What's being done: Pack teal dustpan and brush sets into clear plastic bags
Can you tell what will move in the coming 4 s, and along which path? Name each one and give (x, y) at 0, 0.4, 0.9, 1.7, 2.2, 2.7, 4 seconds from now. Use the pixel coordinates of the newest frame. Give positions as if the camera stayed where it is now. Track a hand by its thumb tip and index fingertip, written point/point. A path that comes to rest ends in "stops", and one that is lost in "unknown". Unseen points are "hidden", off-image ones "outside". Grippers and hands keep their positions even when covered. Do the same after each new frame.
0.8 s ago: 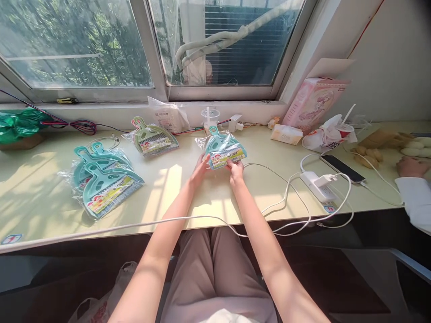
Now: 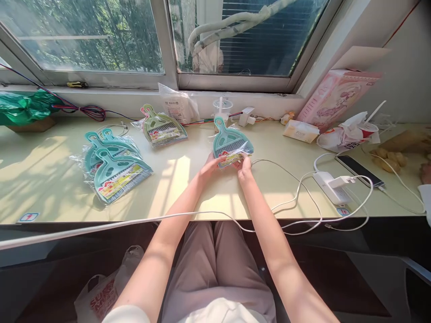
left hand: (228, 156)/(227, 149) (230, 158)/(230, 151) (225, 156)/(226, 149) (226, 154)/(226, 149) (221, 151)/(220, 148) (229, 155)/(227, 149) (225, 156)/(227, 150)
right hand: (239, 152)/(238, 151) (249, 148)/(241, 148) (241, 146)/(236, 146) (236, 149)/(239, 149) (229, 152)/(231, 148) (235, 150)/(238, 147) (234, 151)/(236, 147)

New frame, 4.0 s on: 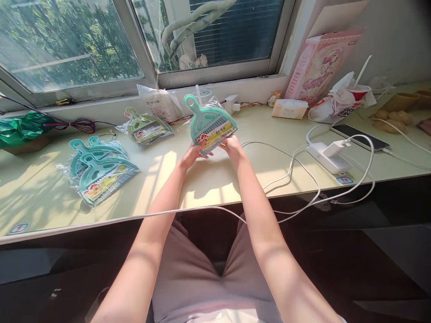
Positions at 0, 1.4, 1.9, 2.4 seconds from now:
teal dustpan and brush set in clear bag: (211, 126) (190, 134) (192, 142) (197, 147)
left hand: (207, 142)/(209, 137) (187, 146)/(186, 137) (186, 148)/(188, 145) unknown
right hand: (217, 136)/(218, 132) (214, 145)/(205, 142) (212, 141)/(210, 145) (217, 140)/(213, 145)

